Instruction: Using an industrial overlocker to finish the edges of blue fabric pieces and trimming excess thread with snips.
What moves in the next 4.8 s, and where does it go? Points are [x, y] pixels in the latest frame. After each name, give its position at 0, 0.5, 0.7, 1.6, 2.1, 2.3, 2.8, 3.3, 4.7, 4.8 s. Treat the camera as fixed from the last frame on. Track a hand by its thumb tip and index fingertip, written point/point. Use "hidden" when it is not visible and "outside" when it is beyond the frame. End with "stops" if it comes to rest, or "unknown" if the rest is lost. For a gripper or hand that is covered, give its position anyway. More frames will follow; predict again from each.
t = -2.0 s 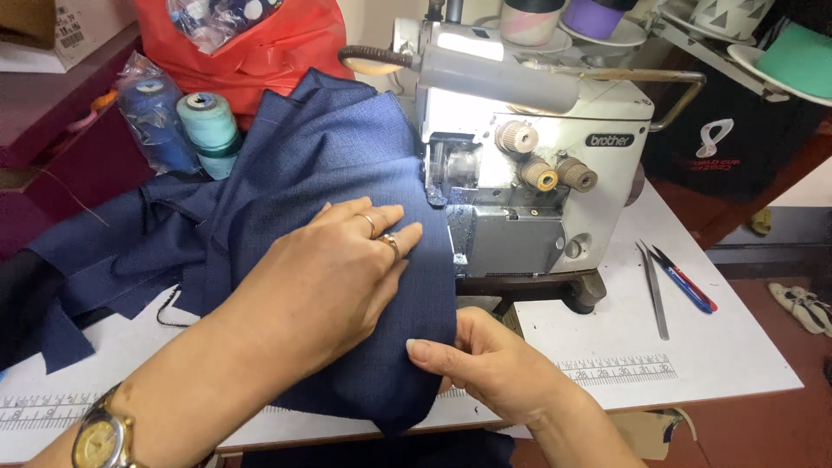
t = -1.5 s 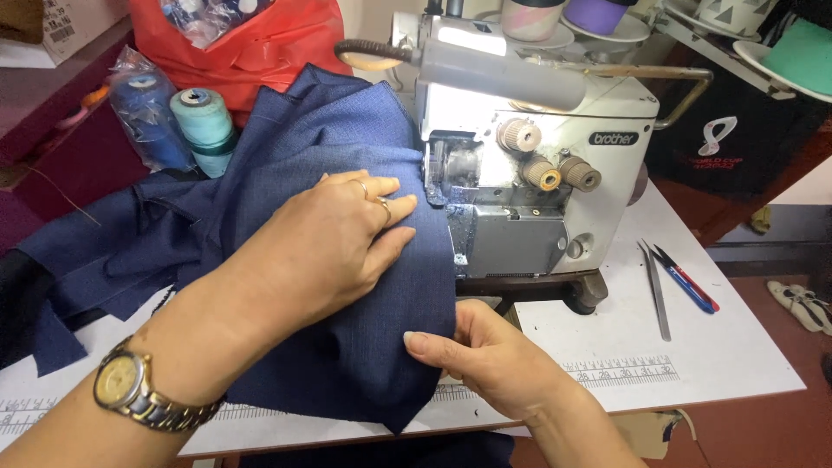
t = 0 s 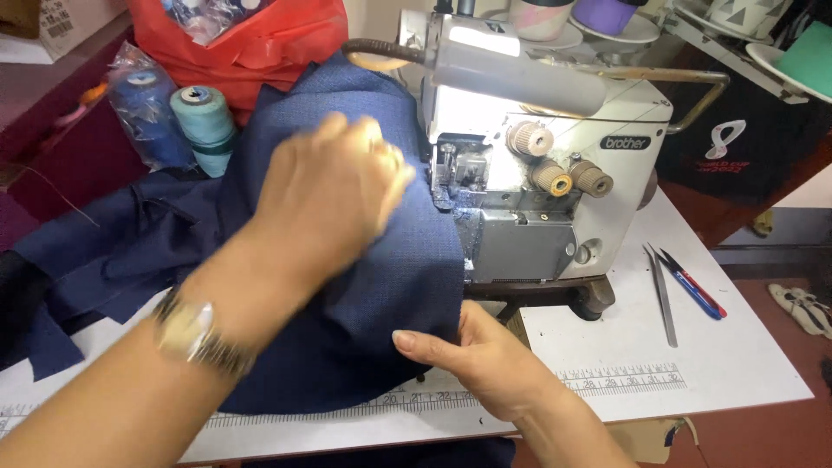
navy blue fabric piece: [331, 254] [327, 237] [328, 230] [328, 228] [311, 224] [313, 224] [314, 221] [313, 223] [314, 244] [314, 244]
left hand: [411, 176]/[373, 187] [412, 236]/[405, 196] [409, 225]/[402, 188] [395, 162]/[390, 136] [422, 253]/[409, 202] [421, 241]/[406, 194] [409, 204]/[396, 171] [271, 270]/[275, 214] [408, 246]/[416, 215] [408, 240]/[415, 209]
right hand: [399, 337]/[385, 320] [410, 345]/[388, 335] [405, 337]/[382, 321] [397, 349]/[395, 331] [402, 346]/[394, 330] [402, 339]/[402, 336] [401, 317]/[391, 313] [386, 329]/[367, 310] [407, 325]/[380, 313] [407, 325]/[381, 310]

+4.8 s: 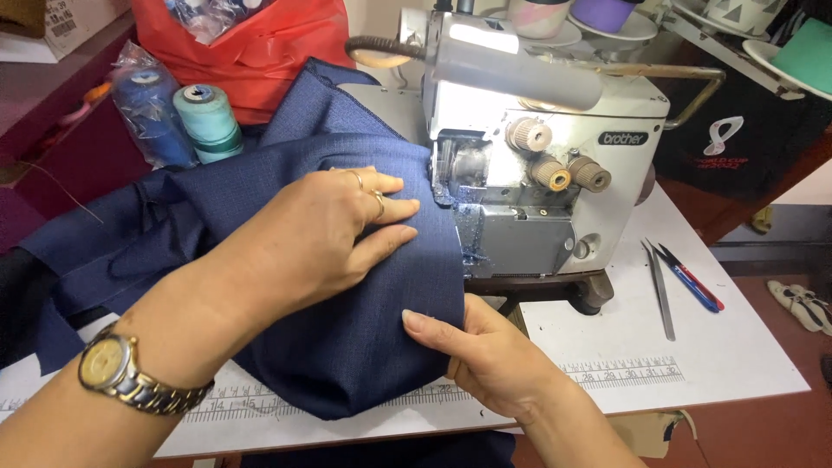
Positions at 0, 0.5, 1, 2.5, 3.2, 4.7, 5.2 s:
navy blue fabric piece: [318, 241] [320, 252] [309, 216] [303, 217] [296, 203] [287, 192] [311, 213]
left hand: [411, 236]/[418, 207] [407, 206]/[411, 180] [417, 245]/[396, 246] [416, 231]/[404, 193] [411, 279]/[434, 249] [409, 194]/[419, 195] [428, 229]/[398, 238]
right hand: [410, 320]/[385, 306] [406, 317]/[384, 302] [402, 326]/[384, 314] [382, 321]/[376, 342] [384, 322]/[359, 321] [377, 318]/[357, 307] [430, 298]/[408, 316]

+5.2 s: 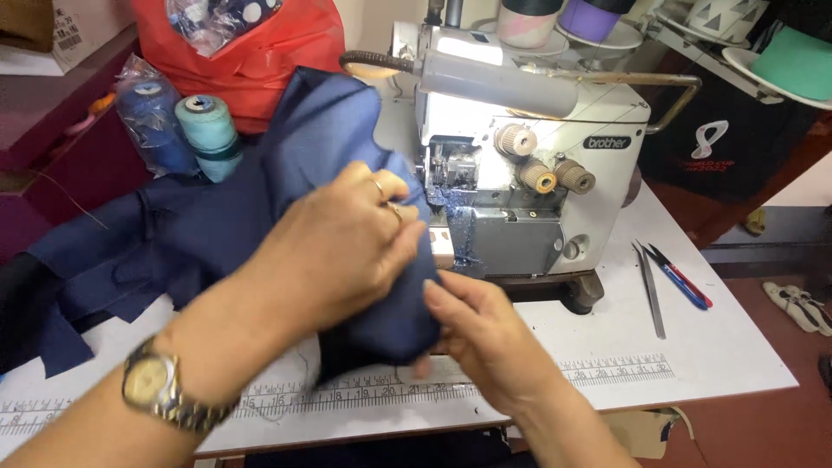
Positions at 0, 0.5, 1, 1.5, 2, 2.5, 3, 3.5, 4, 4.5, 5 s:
navy blue fabric piece: [312, 214] [312, 244] [315, 245] [313, 245] [324, 276] [319, 258] [320, 267] [315, 236] [310, 236] [308, 243] [311, 254]
left hand: [423, 228]/[394, 238] [431, 250]/[436, 226] [421, 249]/[429, 231] [420, 237]/[419, 231] [393, 213]/[418, 201] [394, 264]/[419, 234] [371, 218]/[410, 208] [407, 272]/[434, 235] [398, 235]/[429, 218] [270, 311]/[315, 210] [317, 243]/[359, 209]
right hand: [425, 293]/[405, 311] [470, 291]/[469, 322] [465, 288]/[458, 318] [458, 286]/[450, 312] [457, 313]/[441, 311] [450, 302]/[429, 318] [441, 317]/[435, 329] [433, 318]/[419, 330] [429, 314]/[402, 322] [409, 325]/[398, 325] [401, 343]/[386, 337]

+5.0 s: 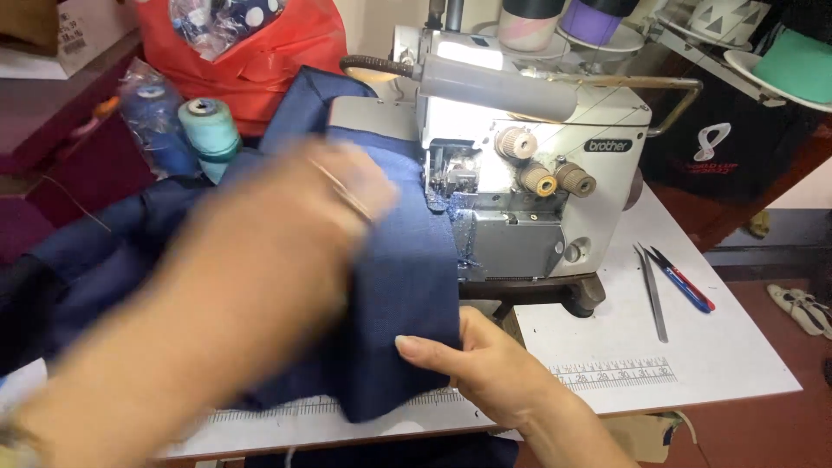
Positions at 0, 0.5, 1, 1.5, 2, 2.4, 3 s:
navy blue fabric piece: [312, 254] [279, 238] [278, 234] [277, 232] [276, 228] [275, 229] [270, 215]
left hand: [318, 243]/[361, 209] [397, 288]/[433, 253] [400, 257]/[428, 233] [416, 254]/[433, 230] [421, 282]/[424, 257] [411, 278]/[428, 252] [413, 252]/[424, 222]
right hand: [402, 344]/[387, 337] [395, 341]/[377, 341] [397, 328]/[385, 351] [406, 318]/[396, 340] [414, 307]/[392, 326] [413, 302]/[392, 322] [427, 304]/[411, 318]

